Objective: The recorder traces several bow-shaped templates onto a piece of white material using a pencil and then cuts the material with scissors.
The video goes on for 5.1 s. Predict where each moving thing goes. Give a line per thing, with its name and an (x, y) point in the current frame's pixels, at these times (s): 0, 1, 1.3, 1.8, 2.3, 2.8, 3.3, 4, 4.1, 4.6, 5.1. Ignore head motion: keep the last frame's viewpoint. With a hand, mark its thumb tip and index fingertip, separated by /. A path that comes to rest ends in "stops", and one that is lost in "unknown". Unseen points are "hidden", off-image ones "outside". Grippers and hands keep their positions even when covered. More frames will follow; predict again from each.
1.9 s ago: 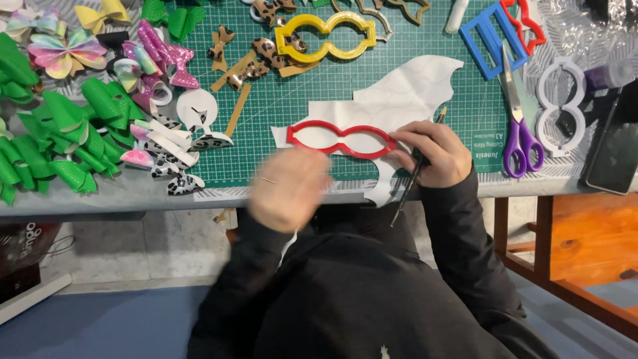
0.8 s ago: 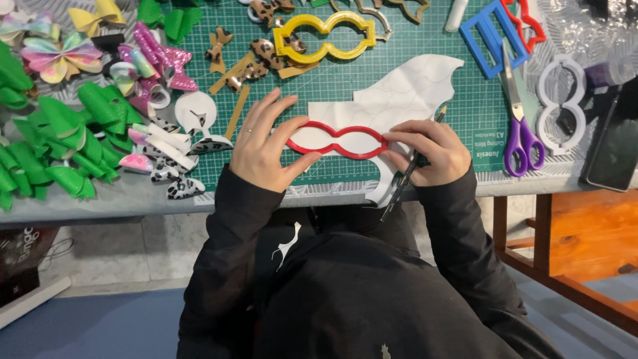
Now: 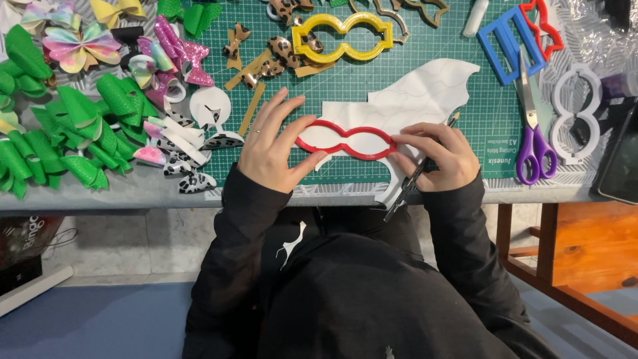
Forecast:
black pencil: (420, 170) (422, 170) (422, 171) (423, 168) (423, 168) (423, 168) (426, 167) (419, 102) (412, 106) (381, 144) (377, 141)
left hand: (324, 156)/(310, 120) (327, 156)/(313, 120) (327, 156)/(313, 120) (327, 156)/(314, 120) (326, 155)/(314, 120) (327, 154)/(314, 120) (329, 152)/(326, 123) (326, 154)/(326, 127) stops
right hand: (392, 157)/(398, 137) (395, 156)/(402, 137) (394, 156)/(401, 137) (395, 156)/(402, 136) (395, 154)/(403, 134) (396, 155)/(402, 135) (400, 154)/(402, 134) (352, 130)/(365, 116) (344, 129)/(359, 116) (321, 138)/(338, 133) (317, 141)/(335, 135)

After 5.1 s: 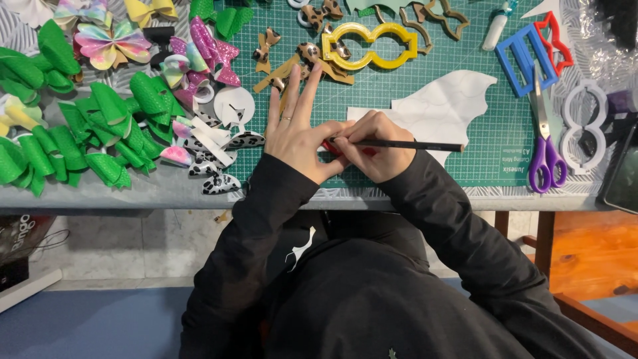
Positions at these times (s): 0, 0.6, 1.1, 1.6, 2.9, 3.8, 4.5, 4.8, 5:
red double-loop bow template: (357, 148) (366, 143) (369, 143) (359, 141) (367, 143) (369, 143) (379, 147) stops
black pencil: (397, 145) (431, 106) (443, 100) (412, 125) (429, 173) (436, 162) (430, 162) (478, 150) (463, 146)
left hand: (344, 160)/(347, 132) (350, 157)/(348, 128) (351, 155)/(347, 127) (348, 156)/(349, 128) (349, 156)/(348, 128) (348, 157)/(346, 128) (386, 165)/(390, 135) stops
right hand: (337, 142)/(356, 138) (373, 137)/(392, 130) (385, 130)/(404, 122) (356, 136)/(373, 126) (374, 148)/(393, 151) (410, 147)/(413, 127) (398, 161)/(408, 134) (446, 144)/(448, 139) (411, 143)/(434, 137)

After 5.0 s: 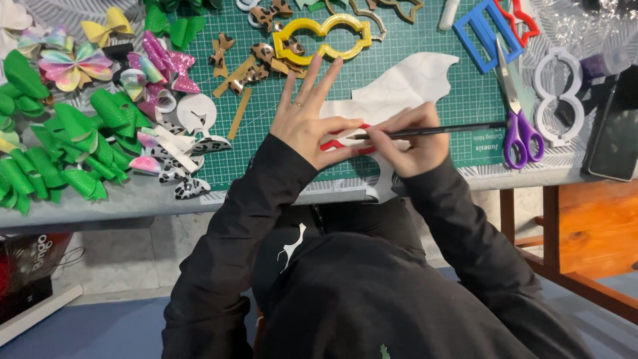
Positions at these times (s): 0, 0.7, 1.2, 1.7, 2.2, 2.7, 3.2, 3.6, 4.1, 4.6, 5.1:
red double-loop bow template: (345, 141) (345, 141) (348, 140) (341, 141) (342, 140) (349, 139) (349, 141) (337, 185) (348, 229) (384, 204) (494, 54)
black pencil: (427, 131) (426, 148) (438, 151) (417, 130) (421, 120) (441, 87) (473, 125) (516, 203) (418, 252) (462, 239) (591, 135)
left hand: (357, 157)/(357, 127) (356, 158)/(356, 127) (357, 160)/(355, 127) (353, 154)/(355, 125) (355, 154)/(354, 125) (357, 156)/(354, 127) (354, 161)/(356, 126) (338, 196)/(329, 163) (348, 233)/(341, 210) (367, 226)/(366, 202) (312, 182)/(328, 164)
right hand: (376, 133)/(397, 125) (375, 132)/(390, 131) (388, 139)/(408, 140) (367, 133)/(387, 126) (371, 131)/(389, 125) (394, 120)/(413, 108) (402, 132)/(422, 125) (472, 177)/(479, 172) (375, 237)/(375, 211) (429, 209)/(436, 187) (552, 87)/(566, 66)

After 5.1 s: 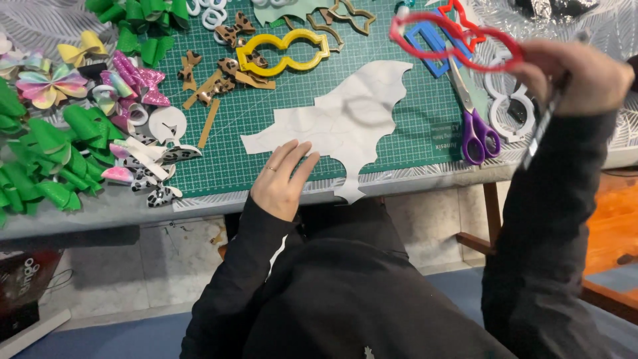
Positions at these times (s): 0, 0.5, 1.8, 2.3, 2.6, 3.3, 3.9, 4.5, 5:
red double-loop bow template: (457, 43) hidden (479, 17) stops
black pencil: (551, 108) hidden (375, 79) (364, 78) (363, 76) (480, 97) (433, 122) (419, 119) (420, 121)
white piece of material: (342, 123) (342, 123) (342, 123) (342, 123) (342, 123) (332, 120) (328, 108) (335, 100) (335, 100)
small olive-gold double-loop bow template: (323, 29) (323, 29) (323, 29) (334, 31) (339, 24) (399, 70) (365, 106) (356, 102) (357, 105)
left hand: (300, 172)/(313, 152) (286, 159)/(295, 146) (278, 158)/(285, 149) (268, 173)/(270, 180) (272, 172)/(273, 175) (296, 163)/(304, 148) (286, 127)/(289, 117) (344, 138)/(336, 115) (345, 140)/(336, 120)

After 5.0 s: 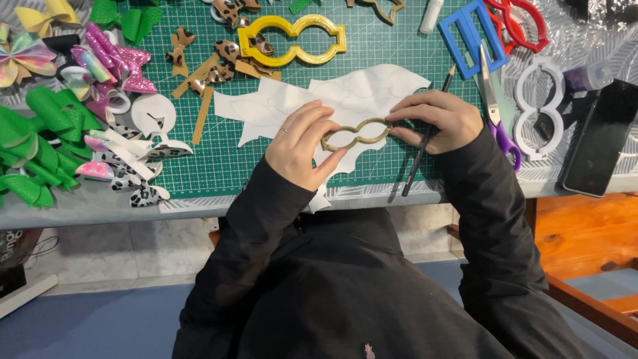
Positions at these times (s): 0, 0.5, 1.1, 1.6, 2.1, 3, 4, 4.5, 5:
black pencil: (428, 134) (426, 133) (426, 132) (427, 132) (425, 131) (423, 102) (406, 131) (410, 104) (421, 73)
small olive-gold double-loop bow template: (357, 135) (356, 133) (355, 132) (356, 134) (355, 133) (346, 139) (341, 140) (343, 140) (353, 134)
right hand: (393, 133)/(393, 116) (392, 132)/(393, 115) (391, 131)/(392, 113) (391, 132)/(392, 114) (391, 130)/(390, 115) (370, 130)/(385, 115) (344, 140)/(364, 131) (355, 134)/(375, 121) (367, 118)/(388, 103)

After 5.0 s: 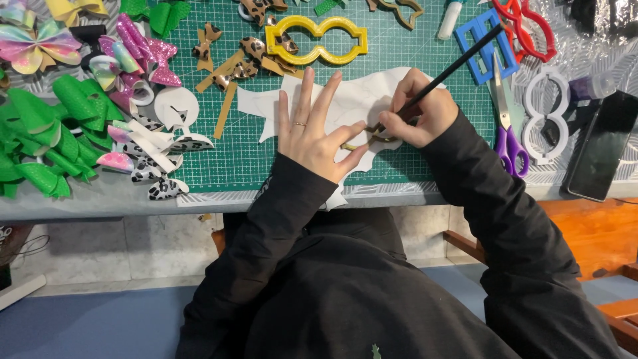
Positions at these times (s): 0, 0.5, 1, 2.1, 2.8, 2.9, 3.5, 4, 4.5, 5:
black pencil: (439, 80) (437, 113) (425, 132) (464, 130) (473, 128) (473, 128) (461, 113) (474, 91) (506, 113) (518, 180)
small olive-gold double-loop bow template: (370, 136) (359, 140) (355, 140) (373, 135) (374, 134) (374, 134) (374, 132) (374, 132) (365, 133) (274, 163)
left hand: (364, 151)/(356, 133) (359, 151)/(355, 133) (358, 153)/(356, 133) (363, 150)/(355, 134) (365, 148)/(357, 131) (365, 148)/(358, 131) (364, 147)/(357, 131) (365, 145)/(357, 130) (350, 145)/(348, 123) (266, 180)/(253, 157)
right hand: (383, 121)/(404, 107) (378, 127)/(400, 118) (365, 139)/(387, 133) (395, 123)/(421, 122) (411, 120)/(437, 121) (411, 120)/(436, 121) (396, 122)/(419, 118) (412, 115)/(435, 107) (438, 110)/(461, 102) (461, 155)/(476, 148)

